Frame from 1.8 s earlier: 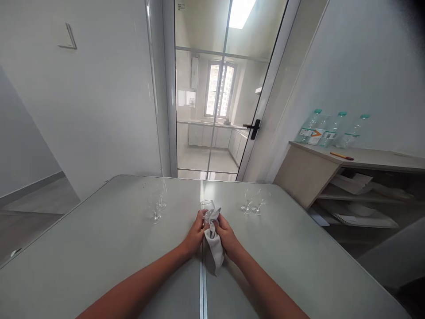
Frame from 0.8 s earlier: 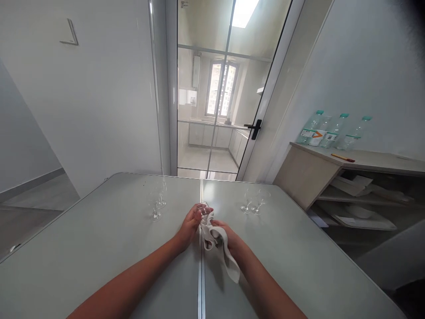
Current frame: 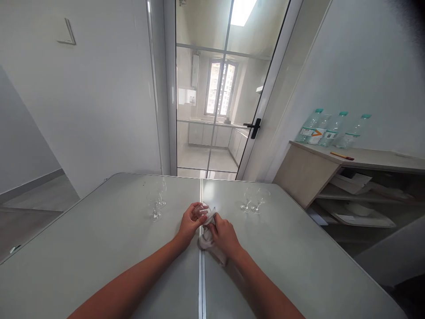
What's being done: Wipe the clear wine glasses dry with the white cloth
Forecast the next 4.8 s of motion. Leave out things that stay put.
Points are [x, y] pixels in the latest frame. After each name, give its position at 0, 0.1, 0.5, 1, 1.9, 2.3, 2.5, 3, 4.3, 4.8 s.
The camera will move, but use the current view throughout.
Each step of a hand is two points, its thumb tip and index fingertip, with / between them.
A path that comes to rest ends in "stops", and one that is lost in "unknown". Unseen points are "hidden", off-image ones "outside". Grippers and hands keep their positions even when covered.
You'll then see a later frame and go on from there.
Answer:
white cloth: [210, 241] [210, 245] [210, 239] [215, 233] [217, 245] [220, 242] [218, 247] [222, 238] hidden [248, 241]
clear wine glass: [205, 216] [205, 215] [205, 216] [205, 217] [209, 222] [210, 221] [210, 220] [207, 217] hidden [244, 204]
left hand: [206, 216]/[203, 206] [204, 216]/[204, 206] [204, 215]/[203, 204] [211, 226]/[204, 206] [215, 233]/[209, 211] [214, 232]/[208, 210] [215, 232]/[209, 210] [212, 226]/[204, 206] [211, 219]/[210, 211] [212, 221]/[212, 218]
right hand: [208, 223]/[210, 225] [207, 222]/[208, 227] [210, 221]/[209, 225] [221, 212]/[218, 215] [215, 218]/[212, 217] [219, 216]/[218, 213] [214, 221]/[213, 218] [225, 216]/[221, 210] unknown

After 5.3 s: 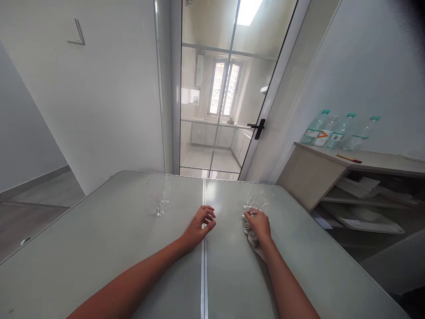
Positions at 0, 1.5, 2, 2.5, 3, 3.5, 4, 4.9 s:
white cloth: [252, 237] hidden [194, 207] [197, 219] [239, 245] [234, 230] [235, 242] [229, 217]
clear wine glass: [157, 202] [157, 202] [155, 203] [163, 199] [210, 223] [215, 217] [211, 210] [214, 215]
right hand: [247, 213]/[247, 214] [183, 202]/[169, 185] [163, 209]/[153, 202] [185, 196]/[178, 186] [224, 217]/[219, 210] [241, 216]/[239, 216] [239, 219]/[252, 231] [229, 221]/[231, 224]

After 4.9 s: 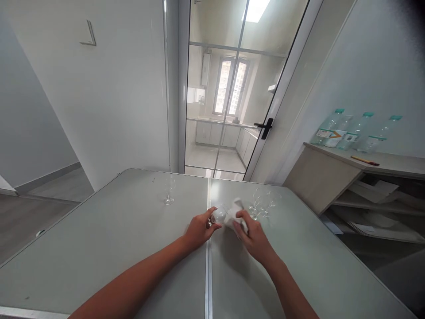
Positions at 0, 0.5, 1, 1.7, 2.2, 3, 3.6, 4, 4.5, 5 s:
white cloth: [235, 217] [241, 221] [228, 229] [231, 223] [231, 226] [229, 227] [229, 228] [229, 225] [229, 224] [237, 220]
clear wine glass: [219, 214] [224, 222] [225, 229] [224, 226] [225, 227] [224, 227] [222, 225] [223, 224] [225, 225] [230, 221]
left hand: [219, 226]/[217, 210] [221, 230]/[221, 213] [220, 237]/[225, 220] [220, 233]/[224, 217] [220, 233]/[223, 217] [219, 232]/[223, 217] [219, 231]/[223, 216] [219, 231]/[222, 215] [222, 236]/[224, 218] [221, 228]/[222, 226]
right hand: [235, 222]/[237, 224] [253, 213]/[253, 213] [233, 230]/[227, 210] [231, 225]/[224, 212] [229, 226]/[225, 213] [233, 226]/[227, 213] [232, 228]/[227, 212] [230, 226]/[228, 212] [234, 221]/[227, 214] [237, 219]/[239, 212]

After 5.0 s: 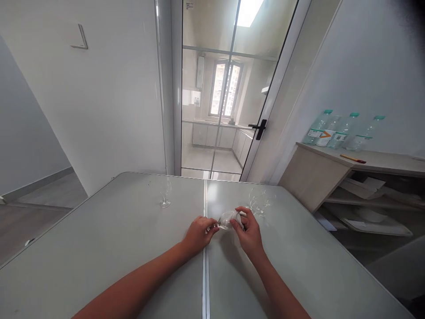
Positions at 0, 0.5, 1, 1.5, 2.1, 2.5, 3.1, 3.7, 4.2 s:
white cloth: [232, 221] [231, 232] [228, 228] [226, 227] [228, 225] [231, 231] [228, 231] [228, 218] [225, 225]
clear wine glass: [225, 222] [224, 227] [223, 227] [221, 228] [223, 227] [225, 228] [225, 236] [212, 215] [221, 231]
left hand: [217, 229]/[217, 227] [216, 234]/[217, 235] [218, 232]/[216, 239] [216, 231]/[215, 239] [219, 232]/[215, 239] [220, 233]/[214, 242] [221, 243]/[215, 250] [211, 216]/[212, 226] [215, 237]/[214, 243]
right hand: [232, 220]/[234, 213] [231, 220]/[229, 213] [230, 224]/[228, 217] [228, 228]/[227, 220] [230, 224]/[229, 219] [231, 224]/[230, 218] [238, 224]/[230, 228] [226, 231]/[222, 212] [224, 230]/[219, 223]

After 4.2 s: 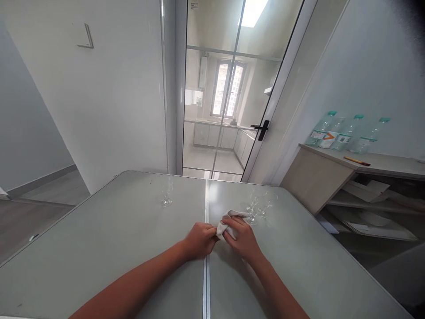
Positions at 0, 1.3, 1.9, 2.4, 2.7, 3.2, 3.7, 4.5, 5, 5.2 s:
white cloth: [227, 225] [237, 240] [227, 229] [220, 237] [221, 239] [222, 245] [221, 245] [219, 243] [221, 234] [219, 235]
clear wine glass: [223, 231] [227, 236] [223, 221] [217, 219] [215, 219] [215, 218] [215, 219] [213, 219] [210, 210] [210, 212]
left hand: [217, 237]/[216, 243] [221, 240]/[217, 244] [223, 229]/[223, 237] [220, 226]/[214, 231] [219, 227]/[211, 217] [216, 224]/[220, 213] [216, 226]/[217, 211] [216, 228]/[217, 210] [207, 211]/[207, 201] [208, 211]/[208, 202]
right hand: [226, 230]/[221, 223] [227, 223]/[227, 226] [236, 218]/[225, 211] [219, 226]/[215, 223] [226, 222]/[216, 223] [218, 232]/[215, 227] [217, 234]/[218, 236] [218, 238]/[216, 238] [225, 235]/[216, 234] [223, 238]/[213, 236]

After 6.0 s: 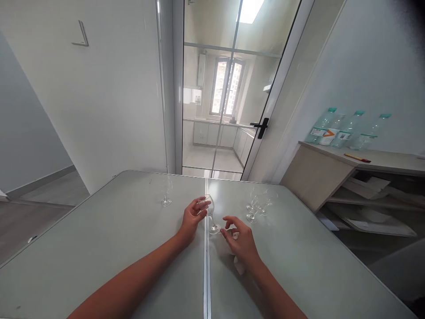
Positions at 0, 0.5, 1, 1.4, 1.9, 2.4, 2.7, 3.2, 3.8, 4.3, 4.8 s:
white cloth: [238, 257] [228, 240] [227, 242] [220, 232] [221, 237] [221, 240] [235, 252] [231, 260] [246, 268] [257, 252] [258, 247]
clear wine glass: [210, 214] [213, 212] [213, 213] [204, 211] [205, 212] [202, 208] [203, 210] [219, 230] [240, 233] [256, 222] [256, 218]
left hand: [207, 210]/[206, 199] [208, 213]/[205, 201] [212, 215]/[208, 203] [213, 216]/[201, 205] [213, 215]/[202, 205] [211, 213]/[198, 204] [212, 214]/[201, 206] [228, 244]/[221, 220] [225, 236]/[221, 219] [223, 230]/[222, 226] [223, 231]/[222, 228]
right hand: [223, 229]/[223, 224] [237, 218]/[235, 225] [235, 221]/[228, 221] [228, 225]/[232, 218] [228, 223]/[228, 219] [228, 224]/[226, 225] [236, 221]/[234, 230] [224, 240]/[224, 243] [235, 242]/[233, 241] [248, 234]/[245, 232] [246, 226]/[242, 222]

